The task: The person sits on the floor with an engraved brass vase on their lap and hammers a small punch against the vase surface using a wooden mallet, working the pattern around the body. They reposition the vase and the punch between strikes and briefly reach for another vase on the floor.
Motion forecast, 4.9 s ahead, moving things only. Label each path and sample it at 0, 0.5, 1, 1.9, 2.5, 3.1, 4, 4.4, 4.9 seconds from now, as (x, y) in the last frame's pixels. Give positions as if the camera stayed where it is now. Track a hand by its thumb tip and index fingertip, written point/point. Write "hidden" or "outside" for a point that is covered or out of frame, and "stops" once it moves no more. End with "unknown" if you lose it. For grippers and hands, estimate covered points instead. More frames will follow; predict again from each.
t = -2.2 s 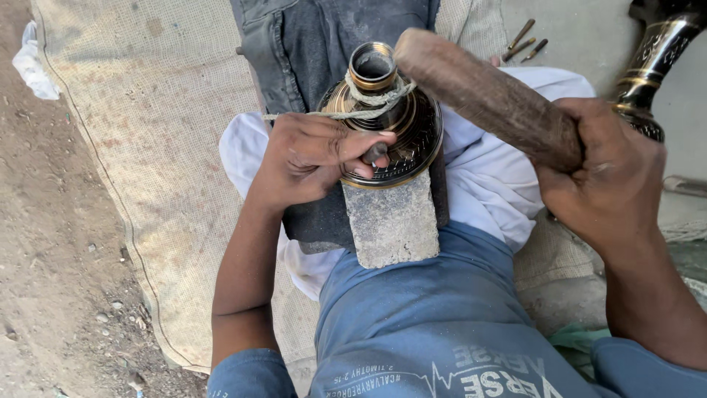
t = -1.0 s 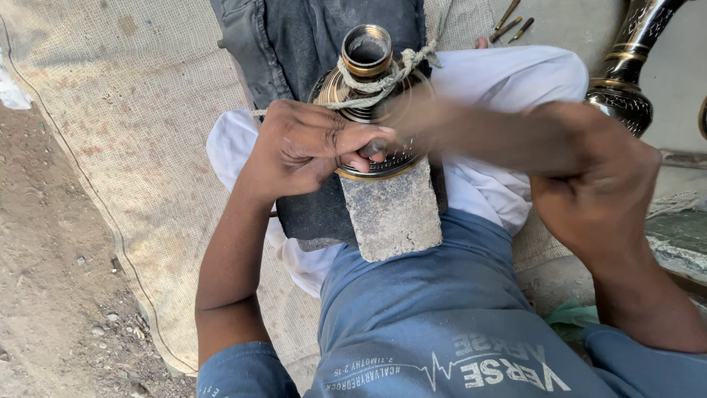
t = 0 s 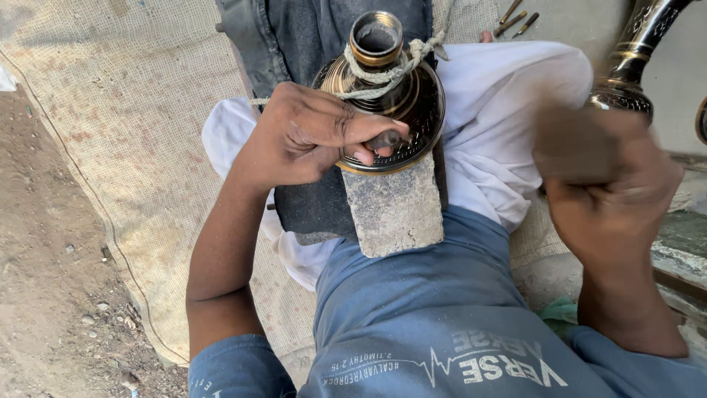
wooden mallet stick: (572, 138) (507, 119) (654, 143) (474, 142) (472, 153) (488, 146) (527, 109) (484, 133) (462, 142)
small metal punch: (386, 140) (405, 137) (422, 145) hidden hidden hidden (404, 135) (399, 138) (393, 142)
left hand: (340, 145)/(379, 139) (361, 142)/(407, 122) (365, 151)/(400, 151) (359, 152)/(390, 136) (344, 151)/(381, 137) (348, 147)/(395, 130) (371, 147)/(412, 134) (351, 154)/(387, 144) (351, 157)/(383, 146)
right hand: (545, 154)/(561, 127) (573, 146)/(573, 126) (538, 147)/(569, 125) (545, 140)/(542, 116) (541, 152)/(539, 132) (553, 157)/(553, 135) (547, 132)/(545, 94) (528, 141)/(530, 119) (530, 149)/(525, 115)

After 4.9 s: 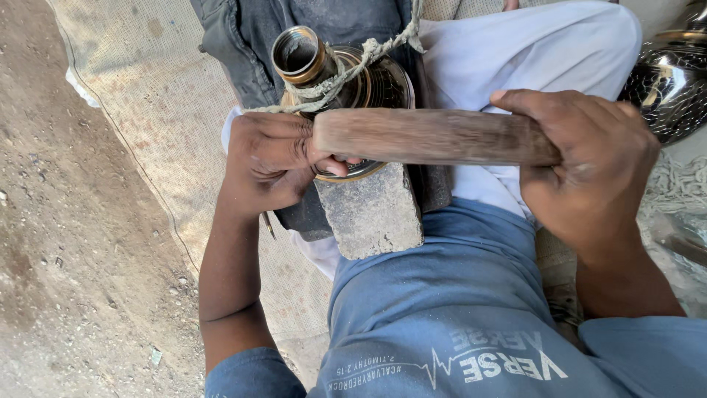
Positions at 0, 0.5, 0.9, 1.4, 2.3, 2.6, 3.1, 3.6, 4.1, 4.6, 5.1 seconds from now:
wooden mallet stick: (444, 137) (534, 121) (515, 124) (643, 64) (467, 117) (557, 76) (466, 137) (505, 127) (481, 132) (633, 70) (512, 76)
small metal punch: (359, 146) (354, 150) (360, 145) (373, 127) (368, 139) (366, 143) (368, 143) (370, 143) (379, 137) (390, 130) (385, 128)
left hand: (323, 162)/(347, 152) (332, 157)/(356, 139) (334, 154)/(358, 132) (334, 149)/(374, 110) (342, 152)/(371, 119) (341, 156)/(366, 130) (337, 162)/(368, 135) (339, 156)/(372, 132) (342, 150)/(379, 119) (350, 150)/(399, 111) (351, 145)/(388, 105)
right hand: (528, 140)/(510, 104) (526, 140)/(531, 102) (521, 135)/(536, 115) (520, 116)/(548, 75) (532, 111)/(532, 78) (527, 122)/(536, 84) (533, 122)/(526, 107) (539, 123)/(541, 114) (544, 127)/(544, 116) (530, 116)/(548, 100) (534, 112)/(538, 76)

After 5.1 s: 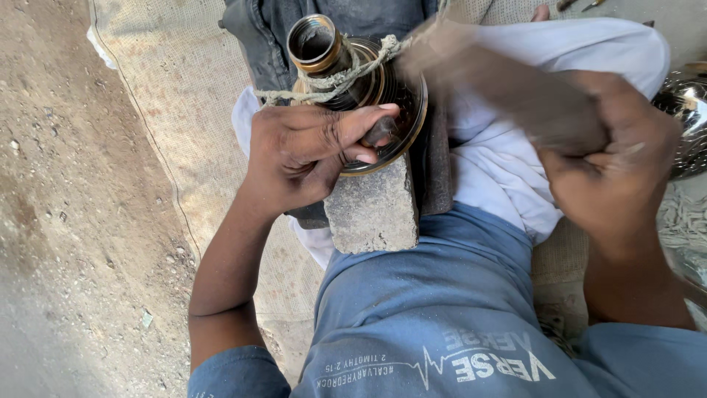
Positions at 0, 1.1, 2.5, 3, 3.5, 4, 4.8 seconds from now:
wooden mallet stick: (514, 94) (501, 139) (574, 100) (704, 27) (556, 82) outside outside
small metal punch: (379, 132) (372, 141) (433, 107) (437, 101) (438, 105) (442, 106) (451, 100)
left hand: (345, 144)/(382, 111) (349, 150)/(376, 130) (371, 143)/(424, 102) (390, 136)/(437, 85) (386, 138)/(444, 91) (389, 145)/(444, 99) (423, 133)/(459, 85)
right hand: (532, 132)/(539, 97) (532, 148)/(534, 128) (542, 113)/(569, 83) (567, 101)/(606, 54) (559, 122)/(573, 91) (555, 138)/(578, 109) (567, 127)/(603, 83)

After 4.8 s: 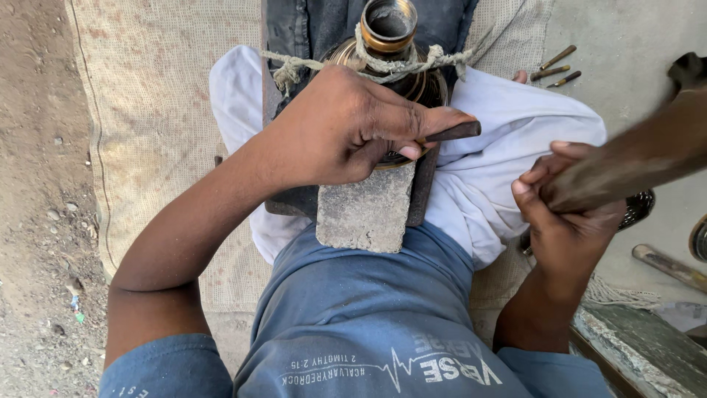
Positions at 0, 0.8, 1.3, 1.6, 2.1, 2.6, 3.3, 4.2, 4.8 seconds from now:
wooden mallet stick: (638, 155) (517, 126) (511, 124) (535, 128) (545, 70) (485, 79) outside (562, 50) outside
small metal punch: (449, 133) (455, 120) (452, 123) (300, 44) (416, 88) (405, 94) (414, 83) (428, 75) (422, 67)
left hand: (413, 154)/(462, 122) (400, 144)/(442, 127) (386, 130)/(458, 101) (328, 88)/(307, 14) (363, 125)/(425, 53) (365, 126)/(421, 55) (364, 123)/(426, 50) (371, 110)/(431, 60) (365, 99)/(430, 37)
right hand: (517, 183)/(553, 156) (523, 162)/(548, 136) (503, 180)/(522, 156) (479, 190)/(501, 160) (504, 144)/(538, 108) (544, 114)/(551, 59) (549, 107)/(556, 54) (554, 105)/(569, 65) (561, 99)/(585, 40)

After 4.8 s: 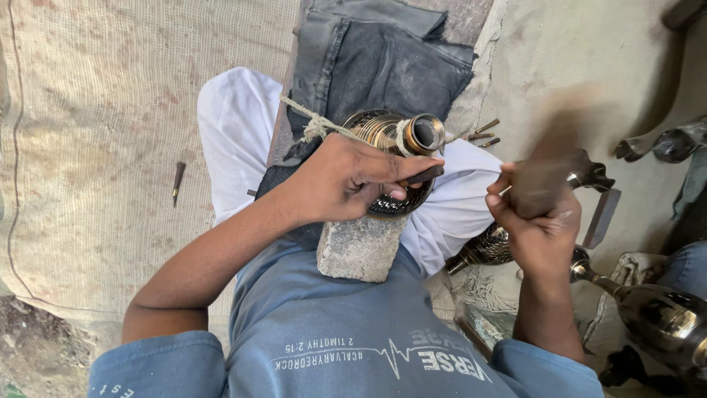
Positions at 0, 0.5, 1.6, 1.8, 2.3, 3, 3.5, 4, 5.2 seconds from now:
wooden mallet stick: (550, 157) (625, 142) (517, 147) (514, 157) (554, 132) (494, 179) (446, 170) (432, 169) (499, 154)
small metal punch: (422, 176) (418, 171) (412, 160) (412, 159) (409, 153) (427, 184) (412, 171) (402, 176) (404, 178)
left hand: (375, 182)/(433, 163) (379, 181)/(430, 157) (373, 172)/(418, 144) (377, 169)/(423, 140) (377, 168)/(422, 135) (395, 206)/(446, 169) (366, 198)/(428, 159) (373, 190)/(418, 162) (362, 197)/(421, 167)
right hand: (491, 197)/(509, 169) (502, 194)/(531, 166) (509, 188)/(510, 161) (513, 187)/(519, 164) (503, 181)/(518, 149) (483, 214)/(501, 199) (463, 206)/(477, 186) (460, 200)/(468, 178) (464, 201)/(481, 180)

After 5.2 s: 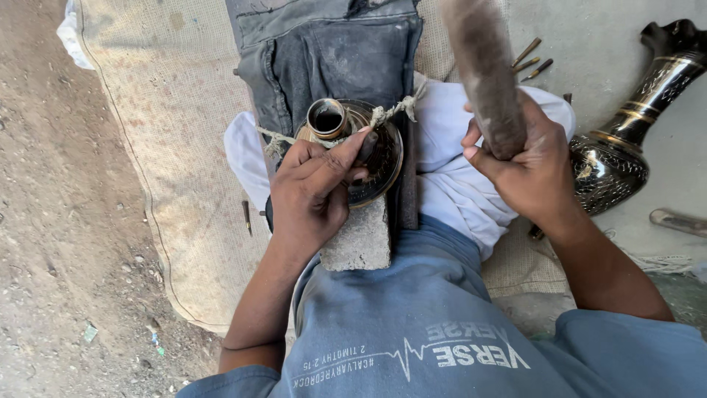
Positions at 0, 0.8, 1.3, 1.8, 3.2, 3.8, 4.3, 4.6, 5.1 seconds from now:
wooden mallet stick: (486, 75) (449, 107) (500, 91) (448, 130) (612, 43) (496, 111) (615, 53) (624, 62) (545, 104)
right hand: (467, 146)/(474, 115) (473, 150)/(470, 114) (489, 154)/(477, 122) (480, 153)/(484, 118) (479, 154)/(505, 111) (478, 150)/(492, 106) (476, 148)/(502, 105) (479, 146)/(504, 103) (483, 139)/(501, 98)

